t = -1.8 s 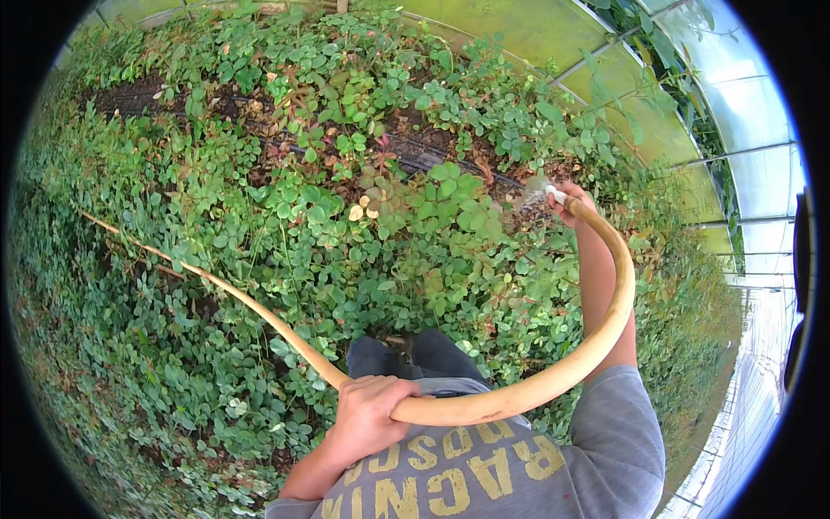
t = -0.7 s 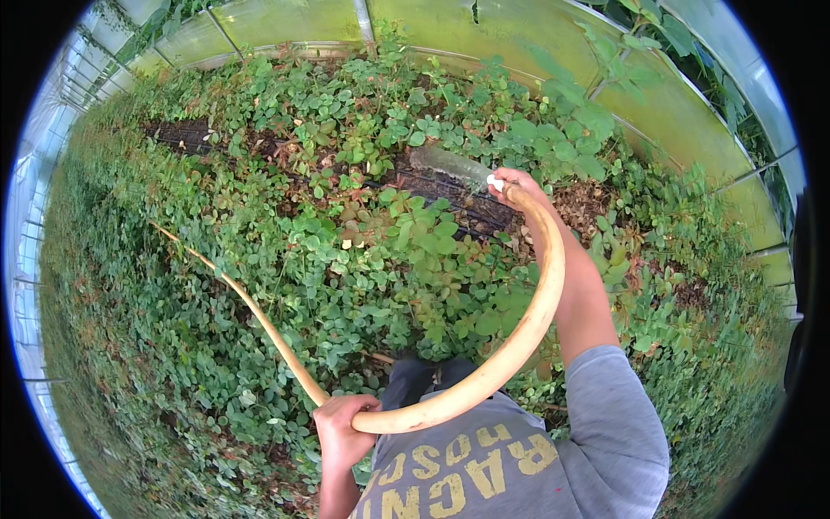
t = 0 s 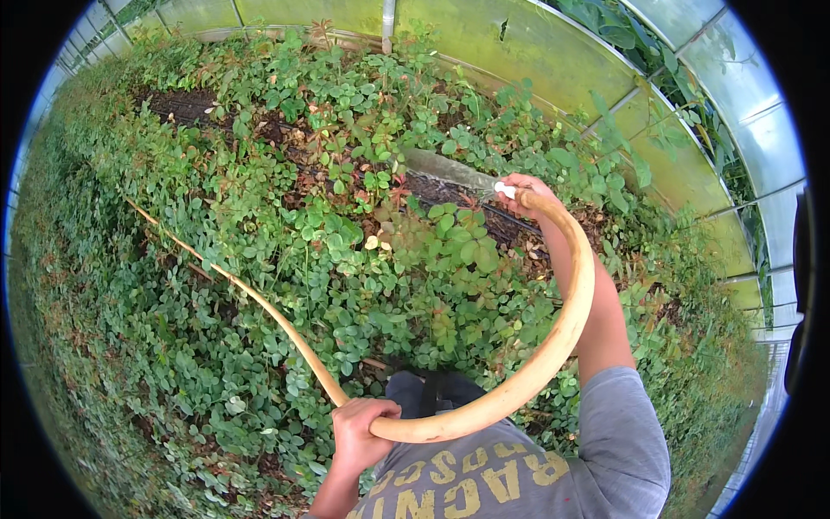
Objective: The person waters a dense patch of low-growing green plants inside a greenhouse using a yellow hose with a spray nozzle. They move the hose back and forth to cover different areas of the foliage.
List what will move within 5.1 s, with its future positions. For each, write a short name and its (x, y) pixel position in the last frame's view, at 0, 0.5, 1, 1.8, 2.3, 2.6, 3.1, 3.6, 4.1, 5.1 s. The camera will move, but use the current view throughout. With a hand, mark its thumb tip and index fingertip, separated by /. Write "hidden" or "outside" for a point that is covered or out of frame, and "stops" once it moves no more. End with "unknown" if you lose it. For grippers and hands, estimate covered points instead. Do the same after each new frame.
yellow hose with white nozzle: (519, 389) (535, 411) (596, 460) (669, 429) (669, 412) (669, 408) (665, 401) (679, 403) (679, 419) (665, 418)
left hand: (396, 418)/(393, 414) (398, 418)/(396, 414) (481, 437)/(485, 435) (653, 432)/(662, 427) (657, 424)/(661, 425) (644, 428)/(650, 422) (641, 428)/(647, 422) (642, 438)/(649, 432) (637, 441)/(642, 440) (634, 442)/(640, 437)
right hand: (512, 186)/(506, 185) (547, 196)/(538, 194) (658, 272)/(652, 273) (686, 316)/(683, 319) (665, 292)/(661, 293) (666, 290)/(664, 294) (664, 287)/(661, 286) (658, 280)/(650, 276) (651, 285)/(645, 285) (624, 278)/(620, 284)

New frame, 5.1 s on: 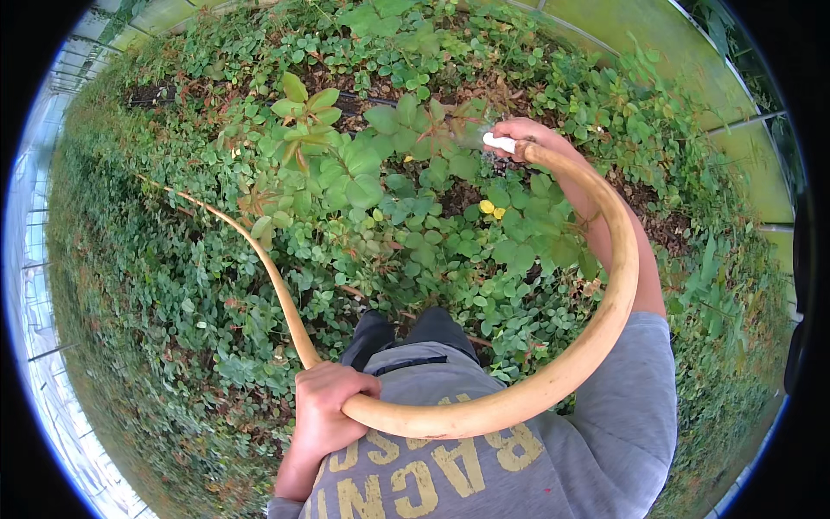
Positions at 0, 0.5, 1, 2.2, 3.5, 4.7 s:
yellow hose with white nozzle: (538, 392) (550, 376) (555, 381) (570, 396) (527, 352) (372, 416)
left hand: (373, 398)/(372, 391) (390, 382)/(385, 375) (379, 386)/(370, 383) (370, 393)/(362, 389) (350, 381)/(344, 374) (253, 361)/(243, 345)
right hand: (488, 134)/(486, 146) (571, 174)/(572, 182) (561, 177)/(554, 177) (551, 144)/(547, 152) (484, 75)/(484, 89) (461, 82)/(467, 90)

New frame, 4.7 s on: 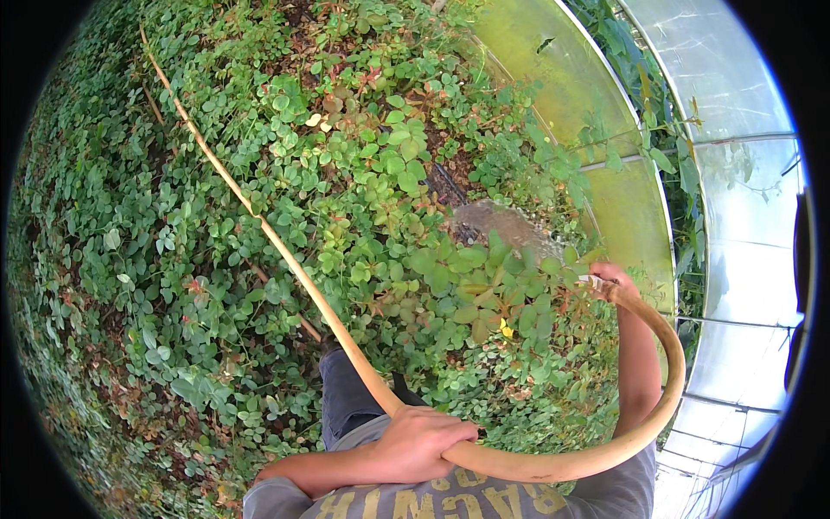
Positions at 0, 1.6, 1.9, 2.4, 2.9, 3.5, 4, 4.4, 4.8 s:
yellow hose with white nozzle: (577, 465) (558, 466) (546, 448) (540, 448) (542, 460) (544, 463) (563, 468) (562, 458) (576, 479)
left hand: (451, 452)/(465, 440) (544, 484)/(551, 480) (539, 478)/(543, 473) (537, 473)/(541, 464) (529, 478)/(537, 474) (528, 476)/(535, 472) (525, 485)/(533, 483) (526, 479)/(535, 476) (546, 484)/(555, 482)
right hand: (597, 283)/(587, 281) (596, 370)/(594, 367) (588, 361)/(588, 356) (591, 363)/(591, 360) (589, 358)/(585, 357) (590, 372)/(586, 373) (601, 317)/(591, 318) (594, 357)/(595, 350) (596, 346)/(584, 345)

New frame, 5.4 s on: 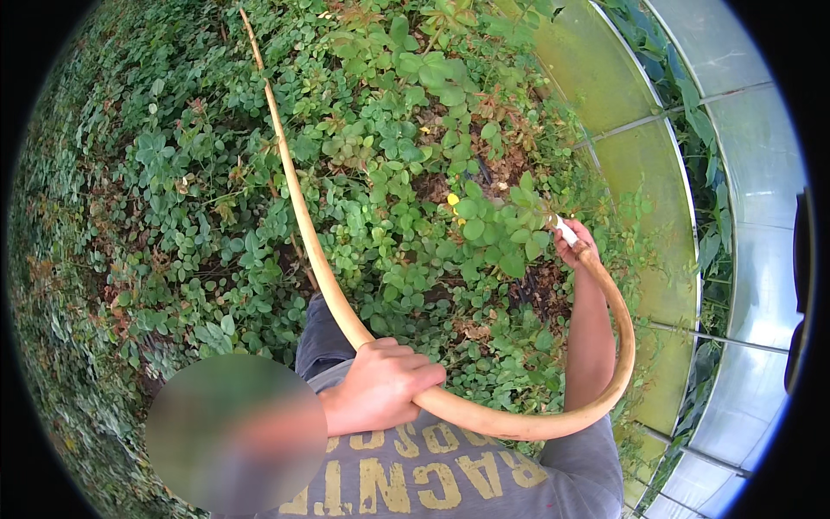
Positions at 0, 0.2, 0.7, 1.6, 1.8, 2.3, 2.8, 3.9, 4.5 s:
yellow hose with white nozzle: (538, 427) (547, 411) (558, 414) (533, 430) (516, 427) (492, 451) (489, 456) outside outside
left hand: (416, 388)/(429, 384) (413, 384)/(424, 379) (422, 380)/(431, 370) (418, 370)/(429, 365) (412, 374)/(423, 369) (400, 392)/(406, 389) (400, 388)/(406, 384) outside (500, 508)/(511, 507)
right hand: (568, 218)/(553, 221) (567, 214)/(554, 217) (565, 208)/(555, 209) (574, 281)/(561, 282) (568, 299)/(560, 300) (561, 306)/(555, 304) (584, 346)/(579, 336) (604, 449)/(605, 441) (590, 464)/(590, 456)

